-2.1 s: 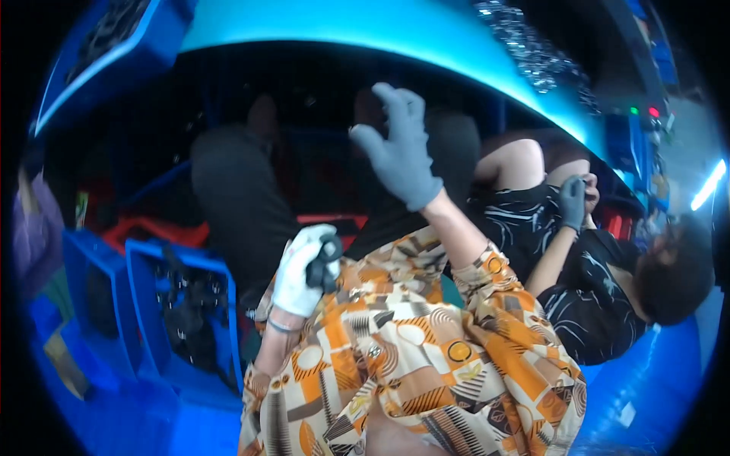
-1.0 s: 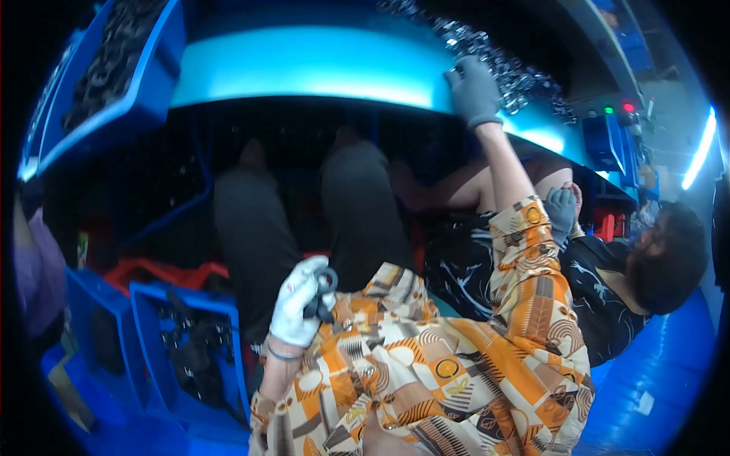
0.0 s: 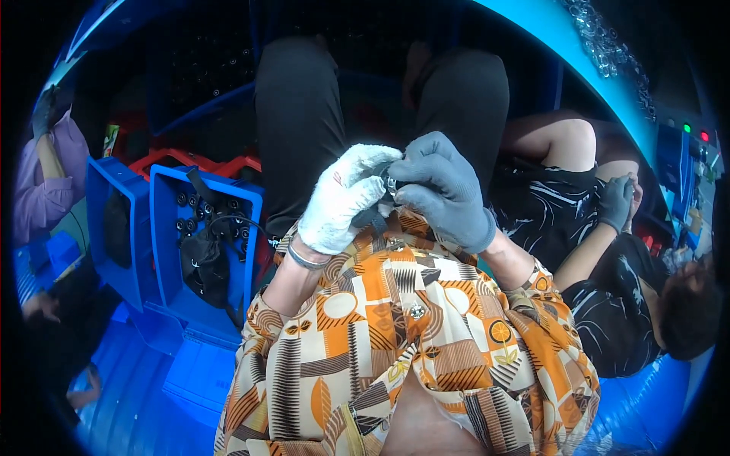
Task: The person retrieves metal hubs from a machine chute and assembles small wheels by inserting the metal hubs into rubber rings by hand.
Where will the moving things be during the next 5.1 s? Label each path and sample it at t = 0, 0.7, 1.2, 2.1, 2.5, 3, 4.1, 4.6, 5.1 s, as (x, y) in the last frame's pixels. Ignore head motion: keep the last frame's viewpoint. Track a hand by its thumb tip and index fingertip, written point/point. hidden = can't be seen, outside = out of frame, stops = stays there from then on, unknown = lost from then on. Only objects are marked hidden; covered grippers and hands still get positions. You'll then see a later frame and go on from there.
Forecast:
black rubber ring: (382, 182) (371, 161) (365, 159) (376, 149) (391, 148) (390, 146) (380, 168) (382, 181) (416, 167)
silver spoked wheel hub: (391, 184) hidden hidden hidden hidden (393, 147) (382, 171) (381, 180) (415, 167)
left hand: (383, 181)/(392, 152) (372, 179)/(373, 152) (371, 174)/(367, 153) (367, 159)/(367, 141) (389, 158)/(386, 143) (382, 154)/(385, 141) (375, 173)/(374, 172) (365, 167)/(377, 178) (352, 153)/(376, 178)
right hand: (396, 202)/(393, 182) (384, 183)/(386, 168) (379, 175)/(377, 164) (378, 156)/(378, 146) (399, 157)/(393, 142) (400, 171)/(395, 130) (393, 180)/(383, 150) (384, 209)/(372, 161) (404, 204)/(415, 148)

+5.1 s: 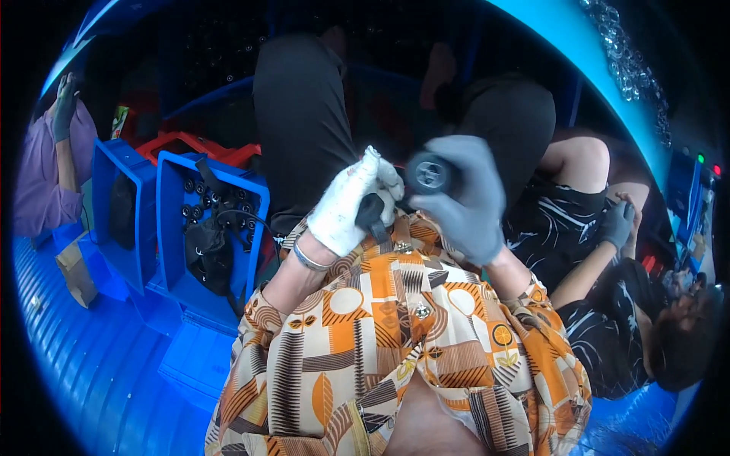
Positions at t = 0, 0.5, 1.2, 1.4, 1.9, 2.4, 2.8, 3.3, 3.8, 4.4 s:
black rubber ring: (370, 211) (396, 203) (388, 225) (390, 227) (403, 172) (398, 157) (399, 166) (402, 168) (404, 170) (400, 176)
silver spoked wheel hub: hidden hidden (595, 7) (590, 13) (538, 44) (426, 159) (414, 170) (411, 171) (407, 174) (401, 179)
black rubber ring: hidden hidden hidden hidden (381, 173) (375, 166) (378, 172) (381, 172) (381, 179) (377, 192)
left hand: (370, 155)/(391, 181) (392, 202)/(402, 176) (399, 241)/(405, 222) (398, 244)/(406, 225) (411, 195)/(409, 151) (409, 181)/(398, 133) (406, 188)/(397, 146) (411, 190)/(400, 149) (410, 189)/(399, 159) (393, 192)/(390, 162)
right hand: (416, 208)/(432, 157) (478, 81)/(500, 45) (591, 8)/outside (585, 14)/(591, 4) (558, 51)/(541, 29) (437, 164)/(422, 141) (423, 171)/(403, 158) (420, 176)/(403, 163) (417, 183)/(410, 170) (407, 187)/(401, 159)

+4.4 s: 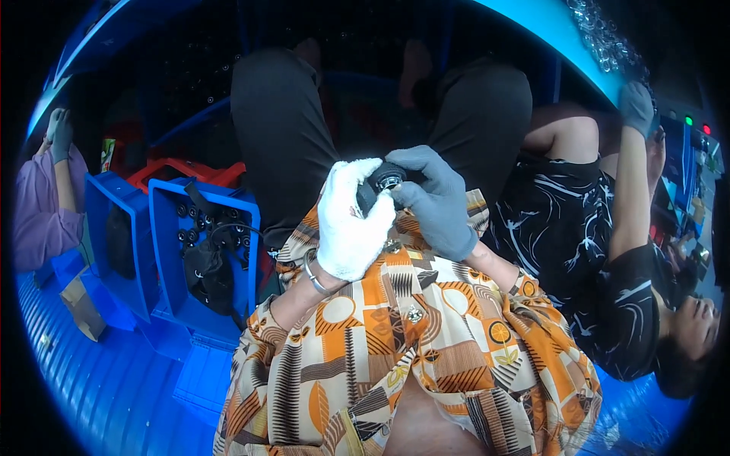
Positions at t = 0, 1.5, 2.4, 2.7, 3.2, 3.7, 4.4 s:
black rubber ring: (388, 180) (389, 178) (382, 156) (389, 160) (390, 161) (383, 168) (379, 167)
silver spoked wheel hub: (389, 184) hidden hidden (391, 161) (390, 162) (383, 169) (377, 167)
black rubber ring: (366, 199) hidden hidden hidden hidden (348, 163) hidden
left hand: (382, 198)/(376, 167) (386, 187)/(381, 170) (389, 162)/(387, 147) (379, 159)/(379, 140) (373, 157)/(380, 141) (373, 168)/(371, 140) (362, 160)/(366, 145)
right hand: (396, 191)/(387, 163) (394, 185)/(393, 164) (402, 164)/(396, 149) (395, 192)/(385, 145) (374, 196)/(384, 144) (396, 166)/(387, 145) (384, 184)/(375, 150)

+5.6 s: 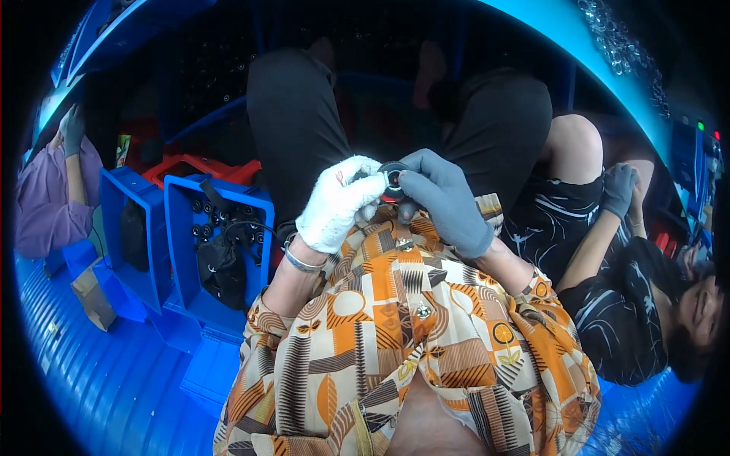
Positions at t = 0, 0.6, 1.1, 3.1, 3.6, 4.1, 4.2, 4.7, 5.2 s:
black rubber ring: (394, 179) (446, 136) hidden hidden hidden hidden hidden hidden hidden
silver spoked wheel hub: (394, 180) (445, 141) hidden hidden hidden hidden hidden hidden hidden
black rubber ring: hidden (354, 163) hidden (380, 151) (397, 151) (395, 145) (396, 150) (405, 169) (408, 177)
left hand: (379, 179)/(386, 177) (370, 164)/(374, 151) (372, 162)/(384, 146) (376, 175)/(378, 130) (394, 169)/(388, 135) (392, 151)/(390, 131) (392, 155)/(390, 136) (397, 178)/(398, 164) (401, 185)/(405, 169)
right hand: (402, 177)/(398, 181) (449, 158)/(453, 137) (498, 50)/(513, 25) (390, 163)/(384, 145) (397, 153)/(395, 141) (407, 151)/(402, 130) (405, 154)/(401, 133) (408, 176)/(403, 162) (412, 185)/(412, 171)

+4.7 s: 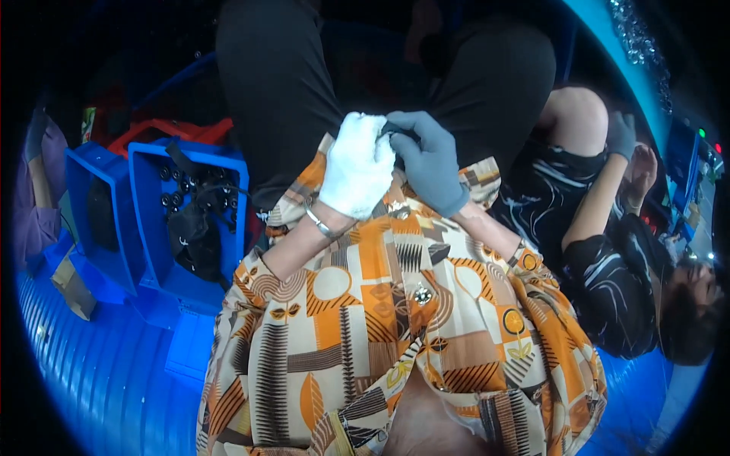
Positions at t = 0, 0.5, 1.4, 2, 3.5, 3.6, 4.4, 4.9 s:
left hand: (383, 139)/(384, 124) (388, 147)/(391, 130) (388, 141)/(390, 120) (386, 132)/(393, 113) (416, 133)/(428, 130) (425, 140)/(443, 134) unknown
right hand: (394, 137)/(389, 122) (400, 148)/(400, 133) (401, 142)/(399, 123) (398, 160)/(400, 119) (415, 87)/(434, 56) (415, 88)/(434, 57) (438, 135)/(454, 107) (485, 62)/(500, 36)

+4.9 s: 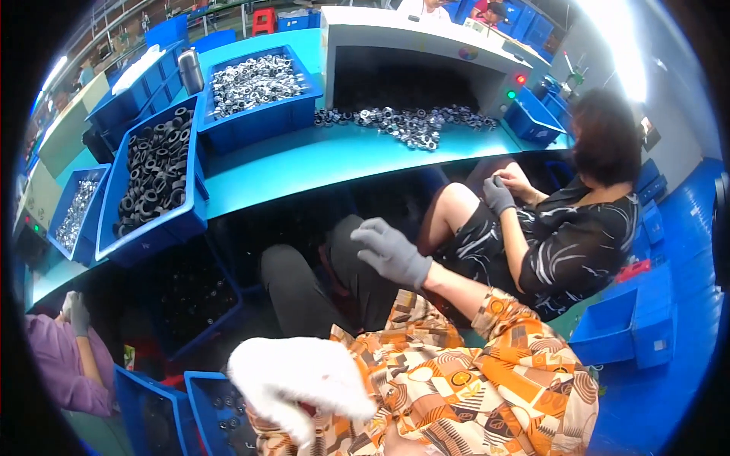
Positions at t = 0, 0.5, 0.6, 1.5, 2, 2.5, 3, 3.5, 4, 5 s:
handful of black rubber rings: hidden hidden hidden hidden hidden hidden hidden hidden (326, 215) (321, 277)
left hand: (308, 446)/(364, 417) (319, 289)/(334, 267) (317, 251)/(324, 237) (311, 187)/(296, 166) (312, 180)/(297, 166) (313, 179)/(298, 169) (312, 179)/(297, 170) (311, 175)/(298, 167) (300, 192)/(324, 189) (303, 253)/(320, 251)
right hand: (362, 252)/(357, 237) (340, 162)/(342, 154) (339, 163)/(340, 155) (385, 80)/(387, 75) (381, 79)/(382, 75) (374, 75)/(376, 71) (389, 73)/(391, 69) (394, 68)/(395, 67) (329, 221)/(319, 208) (329, 288)/(325, 275)

